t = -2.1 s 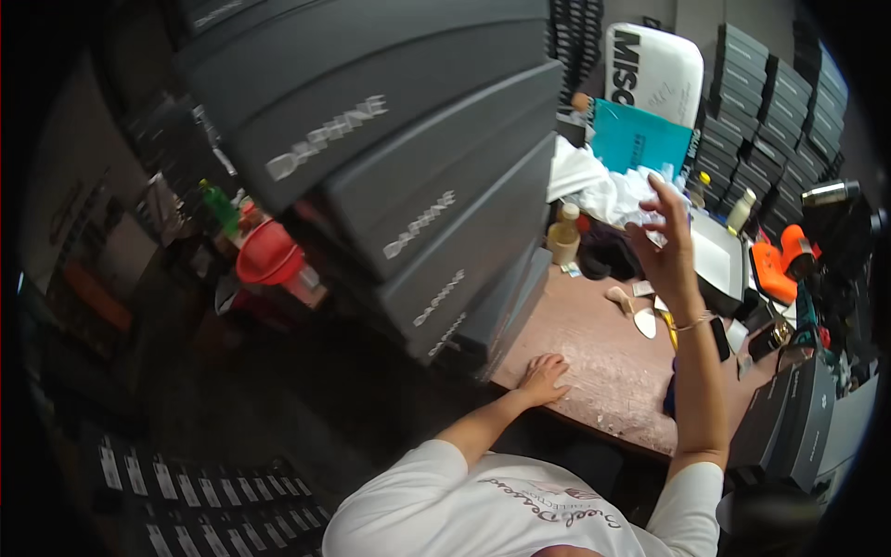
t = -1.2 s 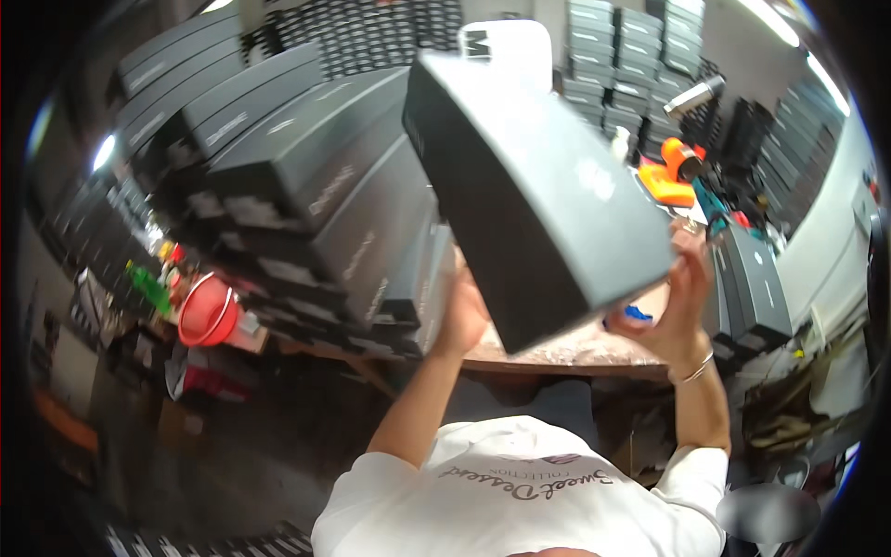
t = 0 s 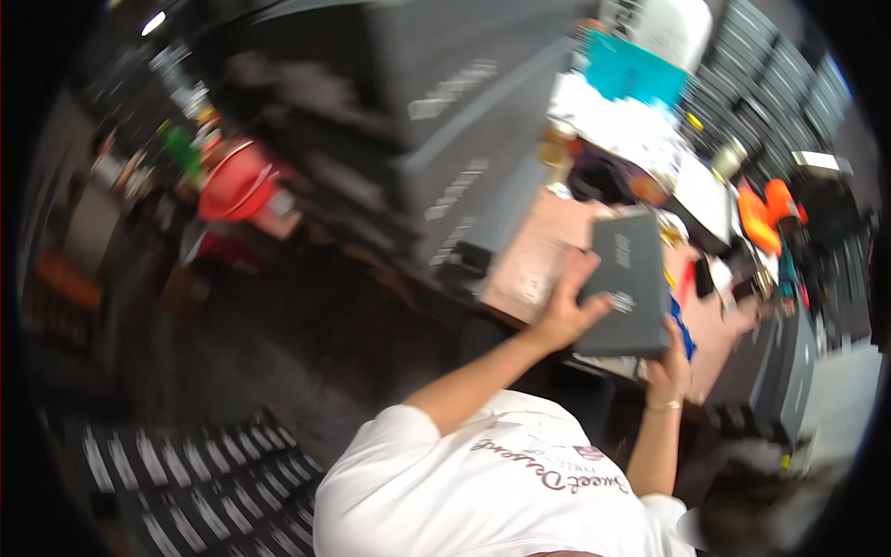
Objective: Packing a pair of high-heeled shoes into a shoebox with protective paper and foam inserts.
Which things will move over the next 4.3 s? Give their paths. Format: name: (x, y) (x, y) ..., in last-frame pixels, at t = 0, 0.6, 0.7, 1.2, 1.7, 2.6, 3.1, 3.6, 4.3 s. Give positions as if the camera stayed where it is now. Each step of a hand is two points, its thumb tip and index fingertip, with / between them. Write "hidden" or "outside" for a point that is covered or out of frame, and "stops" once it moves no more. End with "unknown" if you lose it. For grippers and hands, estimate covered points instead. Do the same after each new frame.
dark gray shoebox base: (620, 320) (632, 298) stops
dark gray shoebox lid: (622, 283) (559, 279) stops
black high heel with wrapped toe: hidden (627, 262) (627, 262) (624, 285) (573, 341) (557, 339) (559, 327) (558, 266) (558, 266)
black high heel with gold buckle: hidden (631, 285) (631, 285) (631, 285) (631, 285) (631, 285) (631, 285) (617, 287) (630, 311)
white tissue paper sheet: hidden (624, 298) (633, 287) (581, 263) (615, 257) stops
left hand: (607, 302)/(591, 257) (591, 326)/(606, 290) (590, 324)/(609, 297) (548, 307)/(556, 273) (579, 282)/(588, 319) (546, 378)/(549, 367) (549, 361)/(554, 358) (583, 319)/(576, 303) (605, 312)/(601, 308)
right hand: (668, 317)/(656, 307) (611, 331)/(618, 318) (605, 324)/(608, 317) (623, 294)/(626, 282) (585, 350)/(575, 339) (567, 334)/(568, 321) (557, 310)/(585, 266) (597, 324)/(608, 316) (598, 339)/(611, 324)

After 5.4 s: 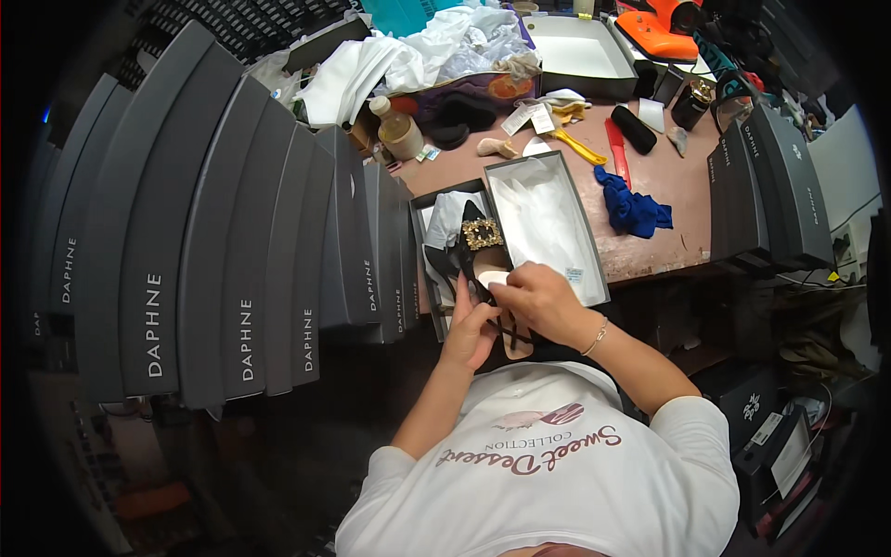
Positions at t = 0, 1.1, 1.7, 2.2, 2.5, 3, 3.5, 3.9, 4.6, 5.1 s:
black high heel with wrapped toe: (443, 258) (443, 258) (443, 258) (443, 258) (443, 258) (443, 258) (443, 258) (447, 253) (410, 309) (431, 272)
black high heel with gold buckle: (490, 272) (492, 281) (477, 212) stops
white tissue paper sheet: (457, 216) (457, 216) (457, 216) (457, 216) (457, 216) (457, 216) (457, 216) (457, 216) (449, 238) (570, 141)
white tissue paper sheet: (543, 227) (543, 227) (539, 218) (524, 179) (438, 216) (402, 357) (487, 299) (548, 246) (567, 244) (567, 244)
left hand: (493, 310)/(472, 265) (498, 329)/(467, 288) (469, 265)/(447, 233) (510, 182)/(509, 176) (372, 194)/(394, 180) (378, 323)/(384, 337) (476, 273)/(488, 257) (469, 272)/(424, 252) (426, 359)/(380, 329) (442, 292)/(412, 271)
right hand: (515, 300)/(496, 289) (495, 297)/(495, 284) (552, 224)/(554, 210) (547, 227)/(548, 215) (532, 283)/(534, 263) (582, 240)/(581, 231) (504, 288)/(492, 270) (562, 208)/(550, 182) (449, 273)/(449, 264) (596, 160)/(601, 132)

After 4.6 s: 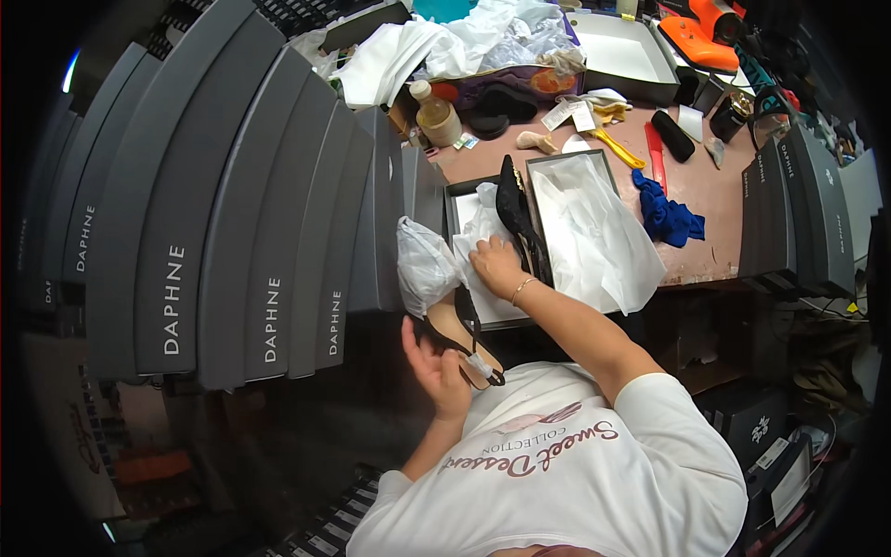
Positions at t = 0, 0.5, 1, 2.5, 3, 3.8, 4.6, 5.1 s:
dark gray shoebox base: (582, 230) (582, 230) (582, 230) (582, 230) (582, 233) (636, 216) (607, 220) (612, 228)
black high heel with wrapped toe: (443, 299) (468, 261) (463, 236) stops
white tissue paper sheet: (484, 230) (618, 142) (669, 164) (703, 169) stops
white tissue paper sheet: (599, 244) (599, 244) (629, 224) (652, 130) stops
white foam sheet: (581, 233) (581, 233) (581, 233) (481, 251) (529, 234) (593, 233) (571, 213) (570, 225)
left hand: (452, 350)/(407, 316) (472, 284)/(443, 260) (550, 291)/(549, 256) (461, 316)/(456, 303) (533, 310)/(526, 293) (559, 266)/(560, 260) (588, 247)/(566, 228) (531, 246)/(495, 212)
right hand: (479, 264)/(480, 255) (638, 163)/(643, 135) (667, 208)/(674, 184) (524, 286)/(521, 251) (612, 261)/(626, 232) (698, 237)/(699, 218) (654, 241)/(660, 222) (577, 45)/(581, 29)

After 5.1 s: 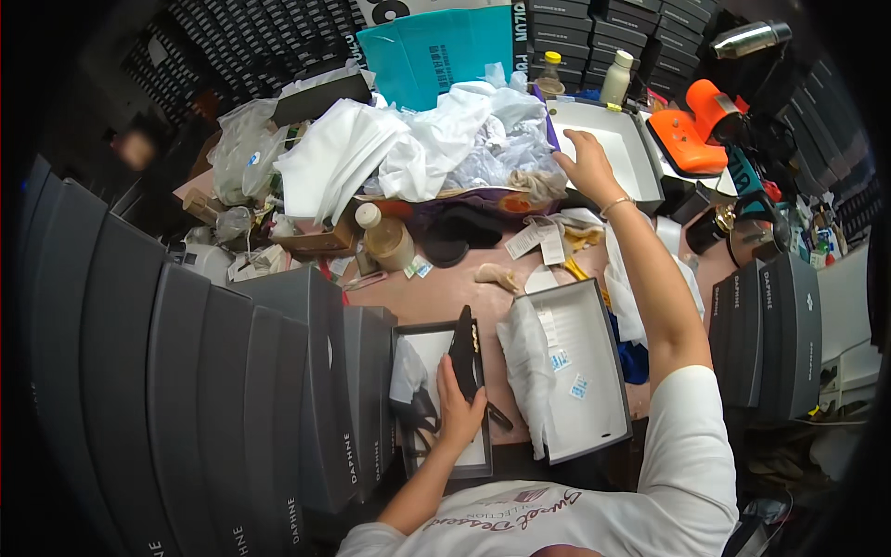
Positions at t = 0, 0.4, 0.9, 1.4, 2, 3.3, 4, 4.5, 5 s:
crumpled translucent plastic bag: (522, 139) (543, 127) (490, 281) (486, 336) (444, 265) (458, 117) hidden hidden hidden
crumpled white wrapping sheet: (432, 146) (432, 146) (432, 146) (432, 146) (432, 146) (432, 146) (393, 136) (396, 137) (401, 138)
left hand: (483, 391)/(446, 356) (485, 395)/(446, 363) (490, 314)/(444, 261) (464, 327)/(473, 316) (446, 291)/(427, 274) (471, 161)/(466, 135) (395, 149)/(396, 149) (383, 152)/(384, 155) (386, 150)/(374, 151)
right hand: (558, 157)/(565, 135) (581, 107)/(581, 108) (530, 236)/(522, 238) (553, 275)/(539, 281) (563, 164)/(568, 160) (534, 181)/(544, 182) (521, 180)/(535, 180) (534, 149)/(539, 127) (494, 184)/(499, 184)

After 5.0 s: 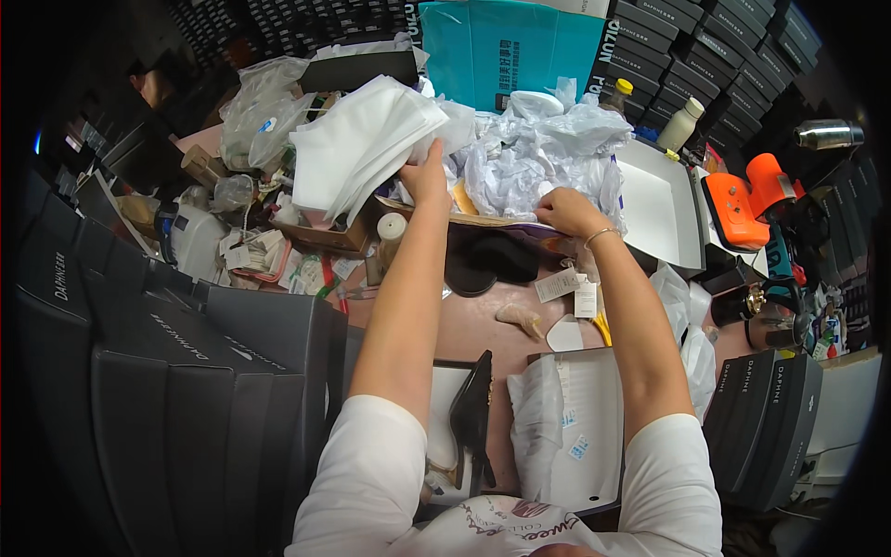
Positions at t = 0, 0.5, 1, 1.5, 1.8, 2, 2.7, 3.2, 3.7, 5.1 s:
crumpled white wrapping sheet: (445, 136) (412, 140) hidden hidden hidden hidden hidden hidden hidden hidden
crumpled translucent plastic bag: (543, 136) (543, 136) (543, 136) (482, 110) (509, 103) (488, 100) (493, 109) stops
left hand: (423, 145)/(408, 141) (401, 145)/(403, 137) (488, 200)/(486, 195) (492, 199)/(492, 196) (495, 204)/(492, 197) (493, 208)/(492, 205) (496, 205)/(493, 200) (511, 183)/(512, 152) (528, 203)/(521, 192) (519, 192)/(511, 171)
right hand: (538, 212)/(541, 212) (543, 197)/(549, 198) (495, 126)/(492, 100) (515, 109)/(515, 111) (539, 99)/(538, 100) (517, 108)/(520, 101) (507, 111)/(507, 118) (533, 159)/(526, 146) (423, 190)/(428, 184) (462, 178)/(461, 155)

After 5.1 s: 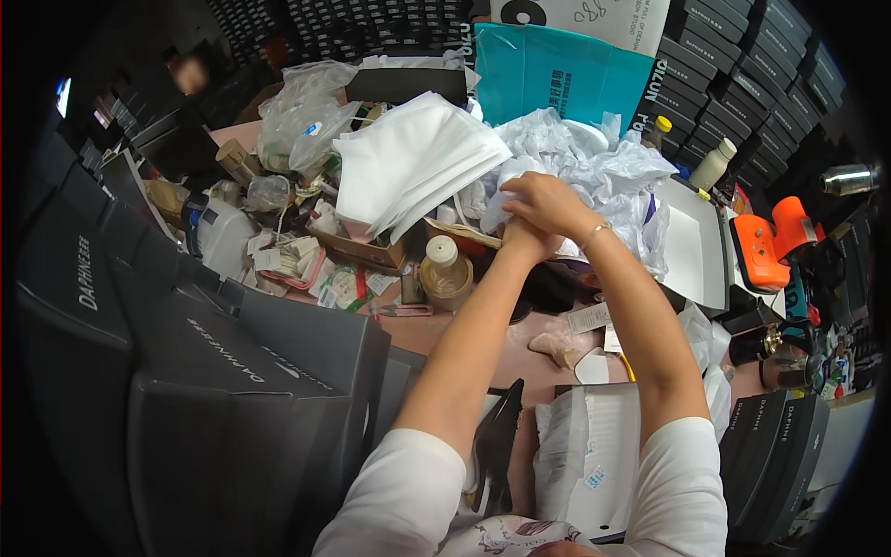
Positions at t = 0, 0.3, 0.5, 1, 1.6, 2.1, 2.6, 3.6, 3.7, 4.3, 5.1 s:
crumpled translucent plastic bag: (636, 167) (636, 167) (636, 167) (644, 186) (685, 229) stops
left hand: (562, 224)/(556, 202) (569, 231)/(556, 206) (573, 231)/(559, 204) (565, 236)/(542, 229) (550, 204)/(529, 192) (515, 200)/(502, 169) (524, 201)/(513, 178) (543, 204)/(529, 191) (544, 204)/(530, 191) (545, 204)/(547, 156) (556, 217)/(541, 202)
right hand: (512, 206)/(512, 182) (523, 162)/(523, 187) (544, 160)/(530, 187) (608, 177)/(622, 152) (553, 220)/(551, 222) (580, 189)/(578, 181) (624, 146)/(625, 143) (597, 178)/(593, 171) (593, 180)/(589, 174) (579, 173)/(573, 174) (585, 154)/(583, 142)

